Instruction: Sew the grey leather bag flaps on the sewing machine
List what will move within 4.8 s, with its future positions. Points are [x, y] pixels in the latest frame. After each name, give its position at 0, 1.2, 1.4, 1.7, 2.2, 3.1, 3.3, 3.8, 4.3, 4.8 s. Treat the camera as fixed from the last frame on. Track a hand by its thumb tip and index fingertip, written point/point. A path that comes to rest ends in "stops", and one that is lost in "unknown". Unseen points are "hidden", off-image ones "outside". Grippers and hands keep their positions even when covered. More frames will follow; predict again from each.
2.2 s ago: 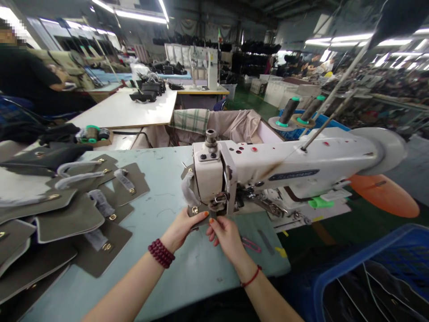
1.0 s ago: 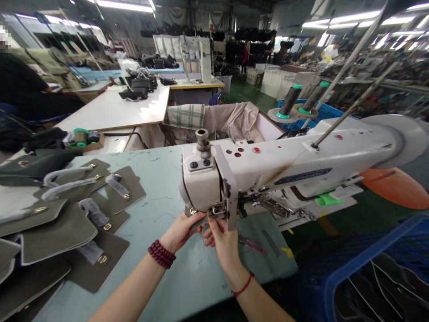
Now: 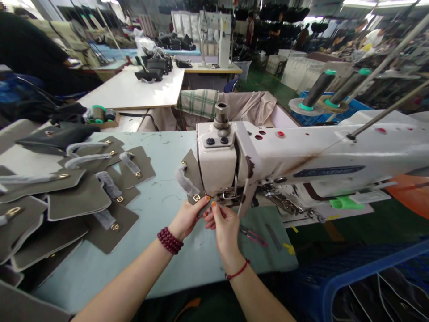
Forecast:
grey leather bag flap with wrapped handle: [191, 181] [187, 220] [189, 225] [189, 225] [189, 225] [189, 225] [189, 225] [189, 225] [188, 219] [175, 231]
grey leather bag flap with wrapped handle: hidden hidden [203, 190] [203, 190] [193, 165] [154, 183] [150, 184] hidden hidden hidden
pink thread snips: [255, 236] hidden hidden [251, 236] [254, 234] [233, 233] [210, 211] [247, 242] [260, 229] [260, 229]
left hand: [210, 198]/[208, 205] [218, 208]/[219, 205] [227, 226]/[232, 229] [196, 194]/[199, 205] [194, 162]/[196, 161] [167, 182]/[171, 187] [167, 182]/[172, 187] unknown
right hand: [213, 203]/[207, 214] [222, 203]/[225, 216] [242, 215]/[238, 219] [250, 236]/[249, 229] [254, 237]/[250, 230] [232, 236]/[228, 237] [214, 216]/[213, 217] [245, 241]/[243, 250] [228, 221]/[221, 216] [225, 222]/[221, 235]

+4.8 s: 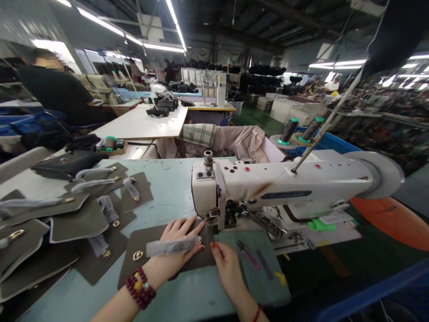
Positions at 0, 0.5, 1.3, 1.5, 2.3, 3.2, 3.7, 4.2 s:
grey leather bag flap with wrapped handle: [168, 250] [168, 242] [174, 238] [174, 238] [171, 239] [180, 226] [178, 231] [174, 232]
left hand: [199, 243]/[203, 225] [201, 233]/[202, 221] [200, 234]/[200, 224] [200, 234]/[200, 224] [204, 236]/[200, 228] [200, 218]/[197, 217] [200, 252]/[205, 249] [203, 228]/[204, 241]
right hand: [213, 243]/[210, 258] [213, 234]/[206, 246] [218, 241]/[210, 251] [213, 243]/[206, 248] [211, 241]/[206, 251] [210, 224]/[205, 239] stops

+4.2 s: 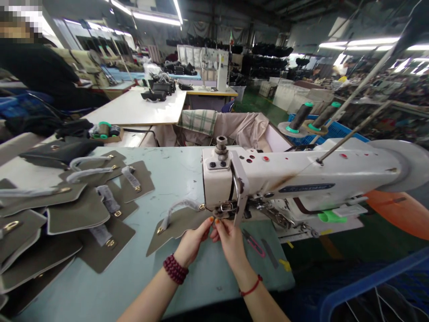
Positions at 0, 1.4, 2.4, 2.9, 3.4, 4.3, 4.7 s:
grey leather bag flap with wrapped handle: [180, 224] [177, 242] [178, 245] [187, 263] [224, 277] [215, 278] [212, 263]
right hand: [216, 219]/[213, 231] [218, 230]/[213, 240] [205, 219]/[200, 227] [209, 222]/[206, 233] [216, 223]/[217, 233] [224, 252]/[219, 264] [221, 241]/[218, 254]

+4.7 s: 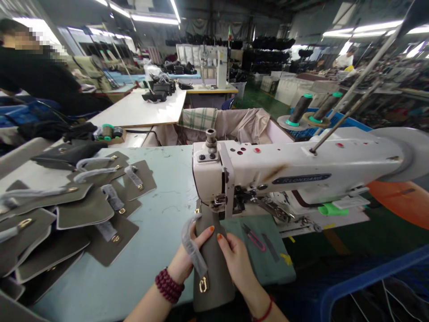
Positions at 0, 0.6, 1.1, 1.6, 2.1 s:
grey leather bag flap with wrapped handle: [210, 256] [206, 235] [204, 232] [198, 225] [195, 224]
left hand: [212, 226]/[211, 218] [210, 209]/[211, 201] [209, 211]/[212, 207] [212, 210]/[215, 207] [212, 209]/[216, 205]
right hand: [219, 235]/[217, 247] [216, 218]/[214, 232] [219, 213]/[218, 225] [217, 213]/[214, 225] [216, 212]/[211, 223]

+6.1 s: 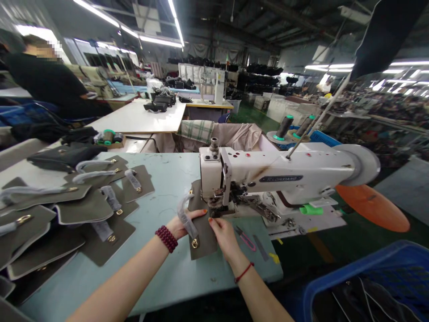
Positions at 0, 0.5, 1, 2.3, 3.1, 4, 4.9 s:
grey leather bag flap with wrapped handle: [202, 222] [201, 218] [201, 216] [205, 220] [205, 222] [202, 216] [198, 211]
left hand: [207, 211]/[209, 207] [206, 208]/[209, 203] [206, 206]/[208, 203] [208, 210]/[209, 208] [210, 211]/[206, 209] [211, 207]/[208, 194] [200, 224]/[208, 222]
right hand: [210, 218]/[206, 227] [210, 215]/[207, 225] [210, 213]/[208, 224] [217, 211]/[217, 221] [219, 212]/[221, 223] [216, 216]/[215, 226] [214, 222]/[209, 236]

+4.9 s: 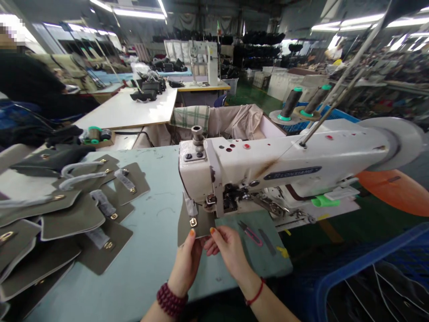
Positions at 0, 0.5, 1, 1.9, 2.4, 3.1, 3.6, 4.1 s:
grey leather bag flap with wrapped handle: [194, 215] [192, 214] [192, 211] [187, 202] [182, 203] [182, 215] [171, 223] [172, 233]
left hand: [196, 230]/[207, 226] [207, 229]/[204, 246] [207, 226]/[207, 241] [204, 211]/[198, 227] [203, 212]/[207, 218] [184, 224]/[186, 204] [196, 231]/[203, 209] [202, 228]/[203, 208]
right hand: [212, 227]/[209, 242] [211, 232]/[210, 242] [212, 227]/[209, 238] [213, 230]/[209, 238] [213, 237]/[209, 246] [205, 212]/[202, 227] [207, 213]/[204, 226] [214, 227]/[211, 238]

